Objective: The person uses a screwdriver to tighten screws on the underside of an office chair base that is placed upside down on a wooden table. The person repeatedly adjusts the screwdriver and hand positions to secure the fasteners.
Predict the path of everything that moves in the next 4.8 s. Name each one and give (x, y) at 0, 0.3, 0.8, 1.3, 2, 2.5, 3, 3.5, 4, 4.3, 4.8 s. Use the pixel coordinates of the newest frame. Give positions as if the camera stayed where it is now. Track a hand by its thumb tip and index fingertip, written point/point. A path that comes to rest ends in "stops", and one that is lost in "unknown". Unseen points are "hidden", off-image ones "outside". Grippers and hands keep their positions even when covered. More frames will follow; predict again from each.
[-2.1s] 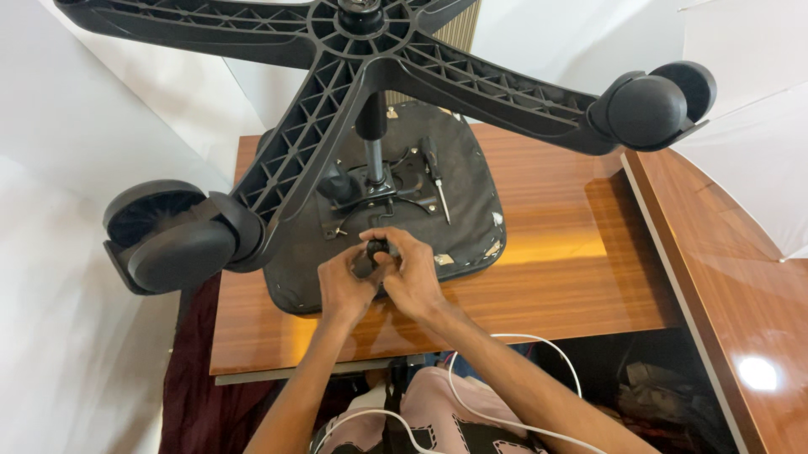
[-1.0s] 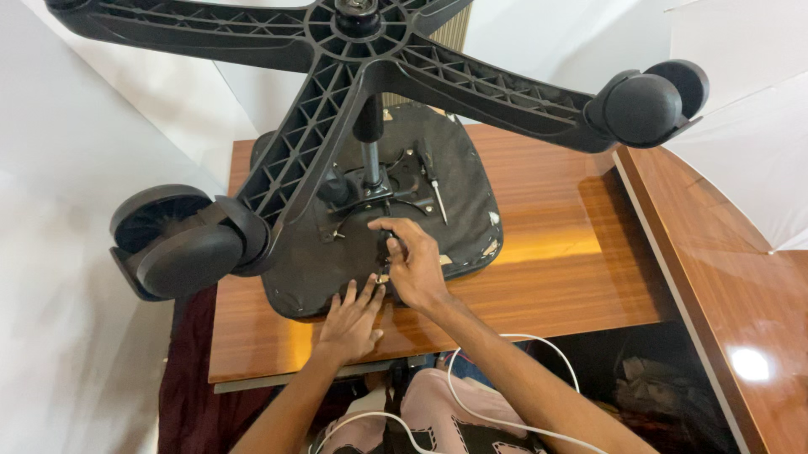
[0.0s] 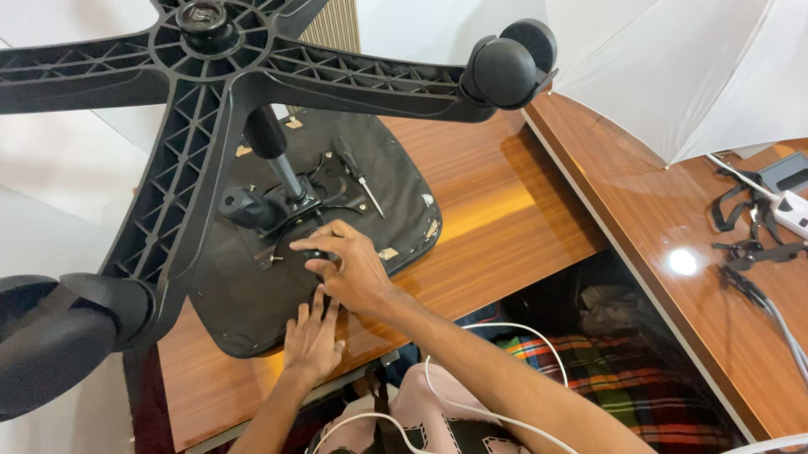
black-handled screwdriver: (321, 257) (325, 260) (317, 259) (318, 258) (315, 266) (315, 267) (311, 268) (313, 277) (318, 273) stops
right hand: (314, 267)/(297, 246) (312, 264)/(293, 248) (319, 263)/(290, 249) (323, 271)/(299, 252) (320, 268)/(294, 255) (322, 274)/(294, 256) (319, 278)/(291, 261) (302, 287)/(281, 271) (297, 281)/(285, 269) (314, 269)/(289, 264) (315, 278)/(289, 260)

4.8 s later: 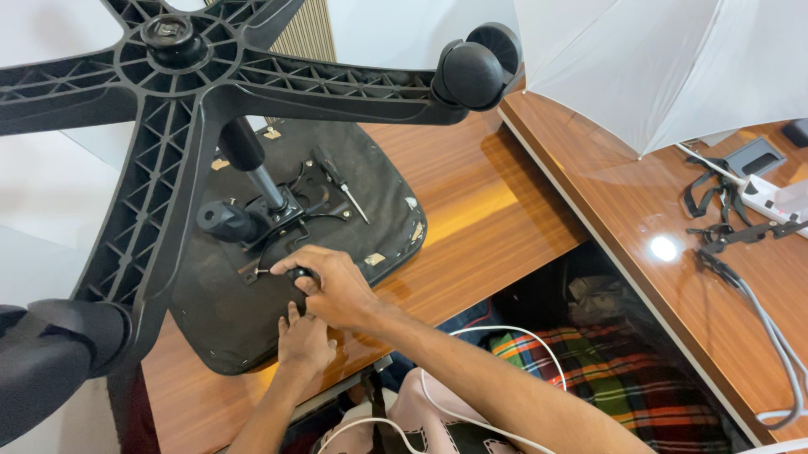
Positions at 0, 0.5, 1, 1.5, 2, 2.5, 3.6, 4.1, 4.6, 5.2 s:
black-handled screwdriver: (300, 274) (316, 278) (303, 279) (301, 285) (298, 284) (288, 291) (300, 262) (305, 264) (296, 276) (308, 267)
right hand: (303, 282)/(275, 266) (294, 287)/(280, 268) (285, 288)/(275, 272) (280, 294)/(272, 283) (283, 292)/(268, 281) (292, 286)/(269, 284) (302, 268)/(279, 255) (301, 273)/(276, 255) (280, 287)/(270, 274) (290, 277)/(272, 262)

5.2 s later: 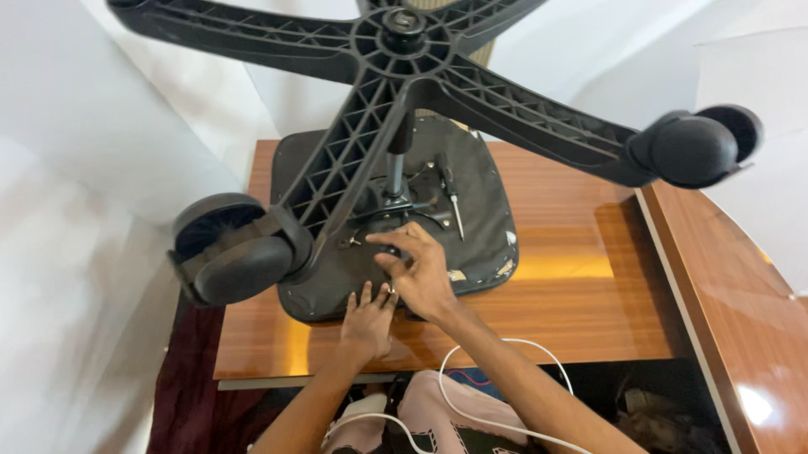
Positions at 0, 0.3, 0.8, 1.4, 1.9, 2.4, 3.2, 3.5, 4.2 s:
black-handled screwdriver: (400, 256) (400, 256) (379, 270) (367, 289) (389, 273) (398, 263) (373, 261) (381, 261) (383, 263)
left hand: (387, 337)/(394, 289) (396, 343)/(394, 292) (397, 333)/(393, 290) (386, 332)/(383, 291) (382, 345)/(374, 298) (386, 345)/(382, 296) (389, 342)/(386, 303) (388, 341)/(387, 297) (390, 341)/(385, 295)
right hand: (381, 258)/(372, 238) (394, 254)/(376, 247) (381, 273)/(358, 268) (377, 295)/(346, 282) (363, 278)/(359, 264) (372, 262)/(366, 248) (365, 269)/(351, 251) (371, 260)/(358, 252) (366, 263)/(361, 255)

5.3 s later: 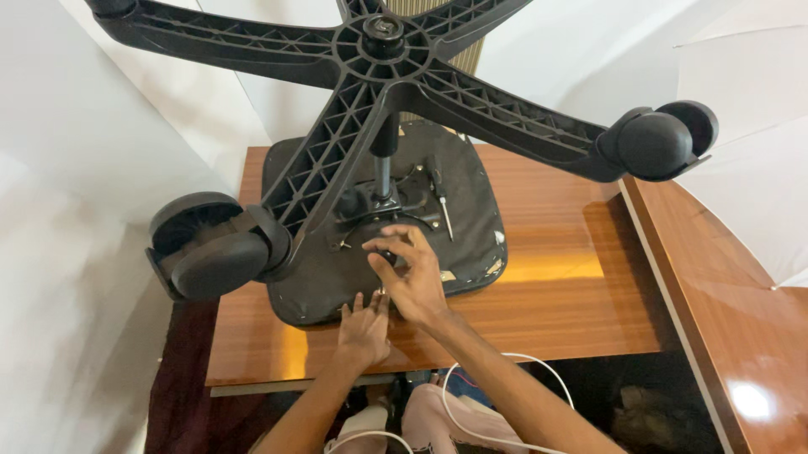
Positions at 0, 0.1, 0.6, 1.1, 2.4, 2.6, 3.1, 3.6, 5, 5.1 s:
left hand: (385, 343)/(382, 293) (384, 342)/(381, 294) (382, 339)/(378, 304) (380, 337)/(381, 299) (384, 330)/(381, 299) (382, 331)/(380, 300) (385, 332)/(379, 296) (382, 332)/(382, 300) (389, 312)/(380, 286) (388, 312)/(382, 286)
right hand: (377, 260)/(369, 246) (372, 263)/(365, 243) (362, 269)/(365, 243) (361, 273)/(354, 240) (362, 280)/(361, 246) (367, 279)/(353, 243) (363, 281)/(347, 244) (361, 282)/(351, 246) (341, 318)/(310, 273) (335, 299)/(311, 266)

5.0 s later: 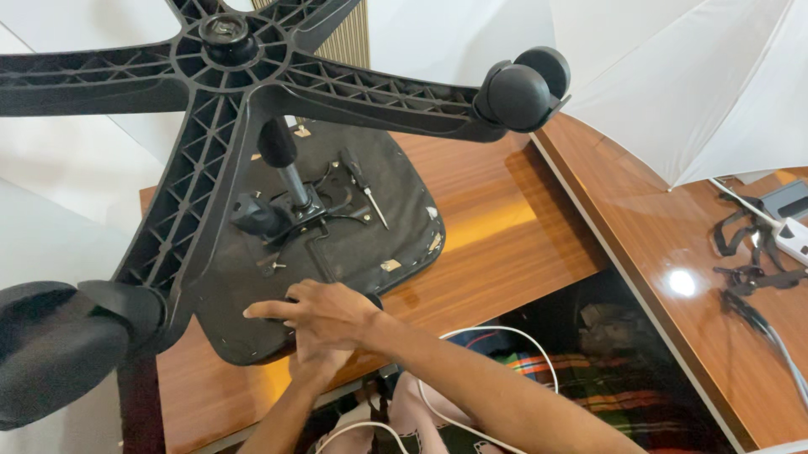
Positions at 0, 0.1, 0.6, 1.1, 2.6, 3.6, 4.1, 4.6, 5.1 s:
left hand: (353, 319)/(338, 296) (352, 320)/(339, 296) (347, 335)/(335, 305) (344, 340)/(335, 319) (350, 342)/(346, 309) (352, 351)/(342, 321) stops
right hand: (297, 344)/(249, 309) (287, 325)/(249, 301) (300, 302)/(274, 269) (313, 290)/(287, 253) (300, 302)/(271, 268) (301, 305)/(274, 270) (310, 287)/(290, 243) (311, 289)/(297, 247) (315, 294)/(292, 250)

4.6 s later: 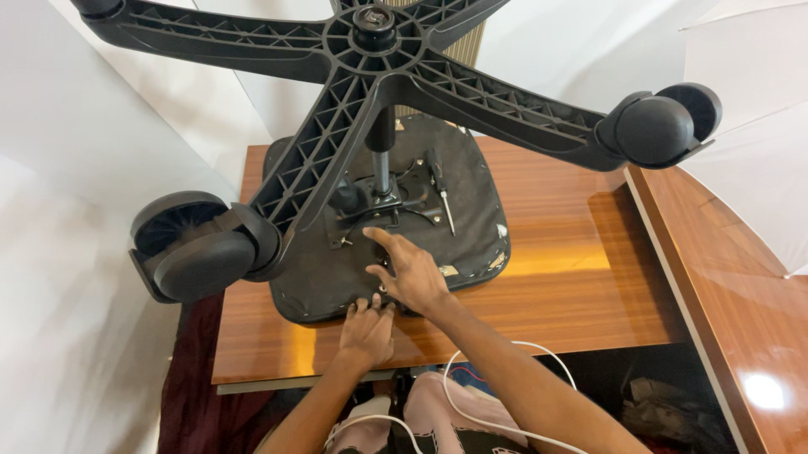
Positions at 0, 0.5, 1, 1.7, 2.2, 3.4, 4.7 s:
right hand: (371, 270)/(370, 227) (373, 276)/(365, 229) (371, 276)/(356, 231) (365, 276)/(358, 232) (365, 275)/(354, 232) (365, 274)/(351, 230) (360, 285)/(340, 237)

